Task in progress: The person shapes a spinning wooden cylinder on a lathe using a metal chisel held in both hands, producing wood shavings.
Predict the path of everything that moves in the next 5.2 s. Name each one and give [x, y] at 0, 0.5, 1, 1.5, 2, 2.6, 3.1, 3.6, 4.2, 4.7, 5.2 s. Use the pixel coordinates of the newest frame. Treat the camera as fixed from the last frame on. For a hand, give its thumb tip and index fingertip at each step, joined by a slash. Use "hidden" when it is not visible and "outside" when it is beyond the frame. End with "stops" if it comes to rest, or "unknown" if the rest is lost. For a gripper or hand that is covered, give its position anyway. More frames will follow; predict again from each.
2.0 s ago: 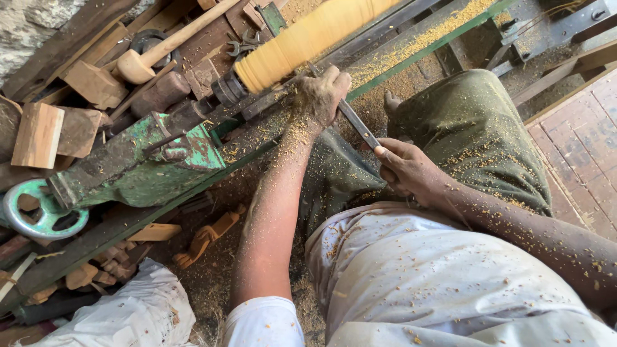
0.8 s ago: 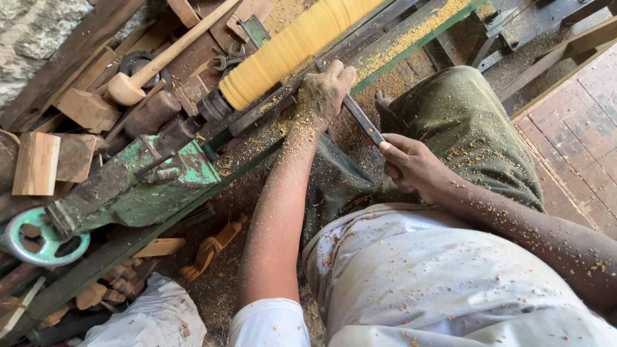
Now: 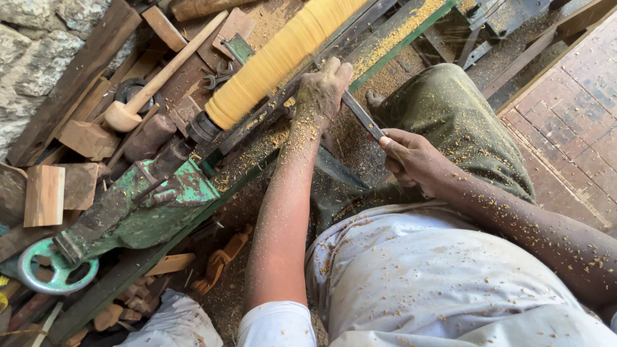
long flat metal chisel: [362, 117] [382, 102] [533, 65] [487, 72] [429, 106] [423, 104] [413, 114] [399, 120] [379, 128] [369, 134] [363, 137]
left hand: [343, 80]/[343, 76] [361, 60]/[364, 57] [447, 70]/[433, 85] [467, 130]/[465, 104] [410, 77]/[394, 83] [386, 77]/[388, 69] [387, 79]/[380, 82] [379, 87]/[368, 88] [353, 95]/[347, 100] [346, 102]/[336, 105] [334, 103]/[327, 109]
right hand: [382, 138]/[373, 145] [401, 123]/[384, 129] [557, 49]/[503, 54] [491, 95]/[476, 103] [480, 127]/[451, 122] [460, 121]/[443, 133] [445, 130]/[433, 144] [430, 137]/[422, 151] [411, 143]/[404, 157] [398, 145]/[392, 158] [390, 149]/[386, 162]

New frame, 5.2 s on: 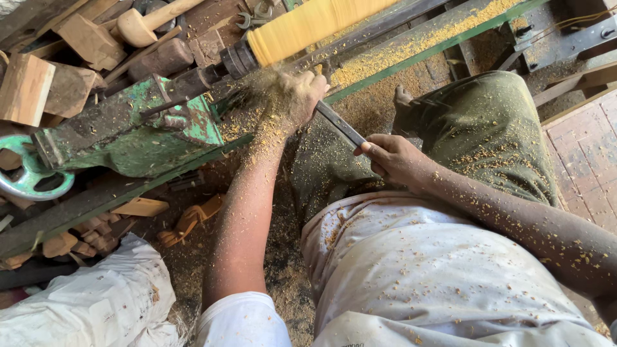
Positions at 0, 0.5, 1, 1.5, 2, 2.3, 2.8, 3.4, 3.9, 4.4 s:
long flat metal chisel: [341, 126] [337, 128] [335, 134] [338, 136] [341, 134] [342, 134] [344, 131] [349, 124] [350, 116] [347, 114]
left hand: [324, 85]/[316, 88] [319, 87]/[308, 93] [316, 92]/[311, 98] [321, 94]/[320, 94] [328, 91]/[325, 92] [329, 90]/[329, 89] [334, 86]/[333, 87] [343, 77]/[340, 78] [346, 71]/[343, 70] [345, 67]/[343, 66]
right hand: [362, 144]/[355, 157] [360, 145]/[354, 160] [357, 156]/[351, 169] [361, 160]/[353, 171] [362, 160]/[353, 169] [363, 160]/[353, 171] [363, 160]/[354, 169] [365, 153]/[355, 164] [364, 145]/[354, 155] [359, 141]/[347, 150]

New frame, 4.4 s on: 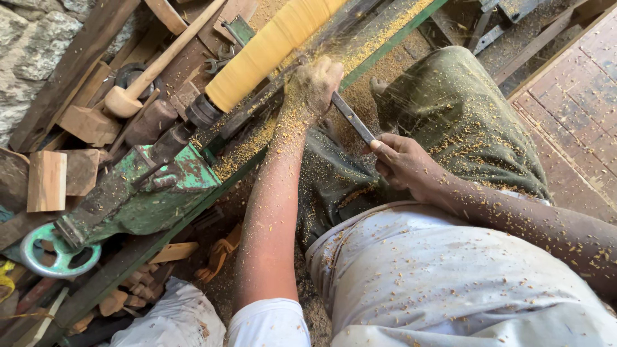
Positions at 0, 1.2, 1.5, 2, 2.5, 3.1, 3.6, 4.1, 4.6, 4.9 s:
long flat metal chisel: [354, 120] [361, 103] [375, 96] [410, 79] [428, 65] [440, 59] [448, 54] [453, 47] stops
left hand: [337, 75]/[334, 75] [349, 54]/[344, 58] [366, 47]/[362, 49] [395, 32]/[392, 35] [417, 24]/[410, 23] [425, 14]/[420, 18] [432, 11]/[430, 12] [434, 12]/[436, 6] [437, 7]/[432, 12] [435, 9]/[429, 16]
right hand: [375, 143]/[366, 155] [379, 127]/[368, 138] [395, 119]/[383, 131] [433, 100]/[416, 112] [453, 85]/[435, 97] [469, 75]/[452, 87] [478, 68]/[462, 83] [483, 62]/[465, 76] stops

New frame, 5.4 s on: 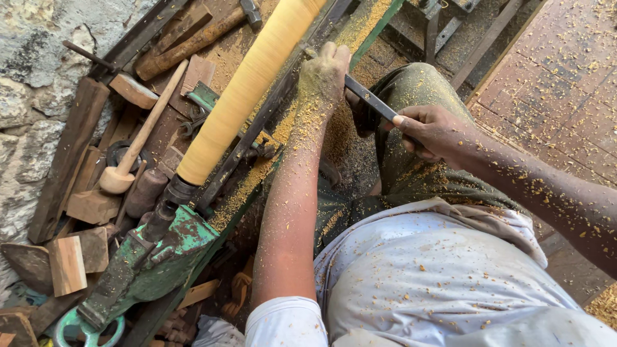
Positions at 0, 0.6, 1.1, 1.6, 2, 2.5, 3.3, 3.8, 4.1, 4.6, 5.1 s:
long flat metal chisel: [371, 99] [356, 115] [349, 127] [339, 137] [331, 146] [319, 163] [326, 150] [330, 155] [331, 155] [329, 157] [323, 164]
left hand: [344, 53]/[341, 60] [329, 73]/[324, 79] [320, 83]/[316, 91] [309, 95]/[304, 101] [302, 104]/[297, 111] [290, 122]/[285, 129] [291, 109]/[288, 118] [295, 118]/[291, 123] [295, 120]/[292, 124] [291, 125]/[289, 127] [283, 133]/[282, 138]
right hand: [398, 118]/[387, 130] [383, 134]/[376, 145] [376, 146]/[370, 158] [366, 155]/[361, 165] [356, 165]/[354, 175] [343, 180]/[350, 195] [353, 168]/[350, 177] [358, 173]/[356, 181] [361, 171]/[360, 180] [357, 173]/[357, 181] [352, 177]/[353, 185]

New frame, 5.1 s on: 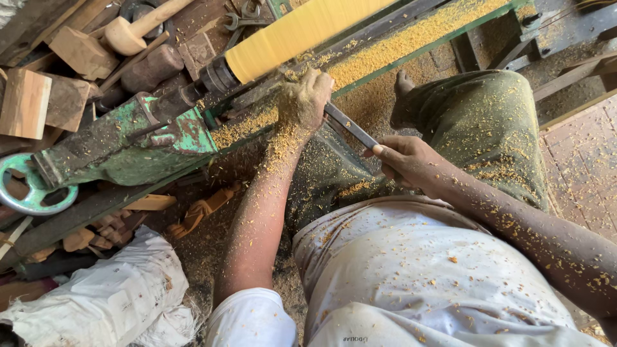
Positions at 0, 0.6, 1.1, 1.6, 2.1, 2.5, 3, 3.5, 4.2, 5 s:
long flat metal chisel: [350, 126] [341, 128] [338, 127] [328, 130] [451, 100] [494, 89] [507, 84] [514, 80] [526, 80] [532, 78]
left hand: [328, 79]/[323, 84] [324, 81]/[314, 88] [318, 84]/[307, 90] [306, 88]/[298, 96] [450, 61]/[437, 60] [485, 44]/[487, 40] [506, 40]/[500, 36] [513, 38]/[504, 33] [526, 37]/[516, 31] [538, 36]/[528, 29]
right hand: [376, 148]/[366, 159] [367, 148]/[359, 160] [364, 147]/[356, 160] [350, 149]/[349, 165] [474, 131]/[455, 138] [517, 117]/[492, 127] [530, 113]/[505, 123] [541, 106]/[514, 116] [553, 102]/[525, 115] [556, 106]/[528, 116]

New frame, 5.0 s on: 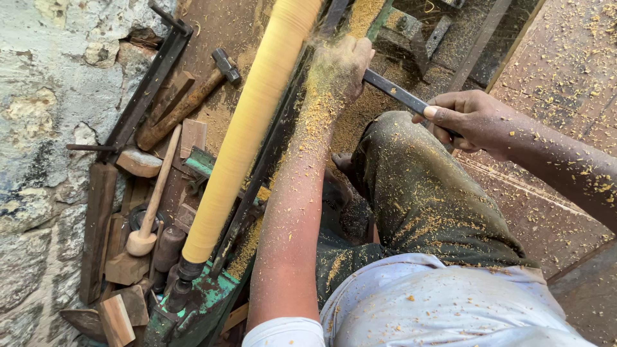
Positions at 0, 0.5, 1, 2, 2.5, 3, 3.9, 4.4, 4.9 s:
long flat metal chisel: [396, 93] [402, 86] [406, 79] [412, 64] [413, 57] [414, 49] [418, 32] [418, 30] [419, 24]
left hand: [374, 51]/[361, 55] [381, 43]/[368, 46] [382, 38]/[370, 41] [392, 20]/[378, 22] [394, 15]/[380, 17] [394, 5]/[380, 9] outside outside outside
right hand: [430, 109]/[419, 125] [436, 104]/[425, 120] [439, 97]/[436, 117] [443, 80]/[433, 98] [443, 74]/[431, 94] [445, 65]/[434, 86] [449, 50]/[436, 73] [448, 49]/[436, 70] [450, 44]/[438, 66]

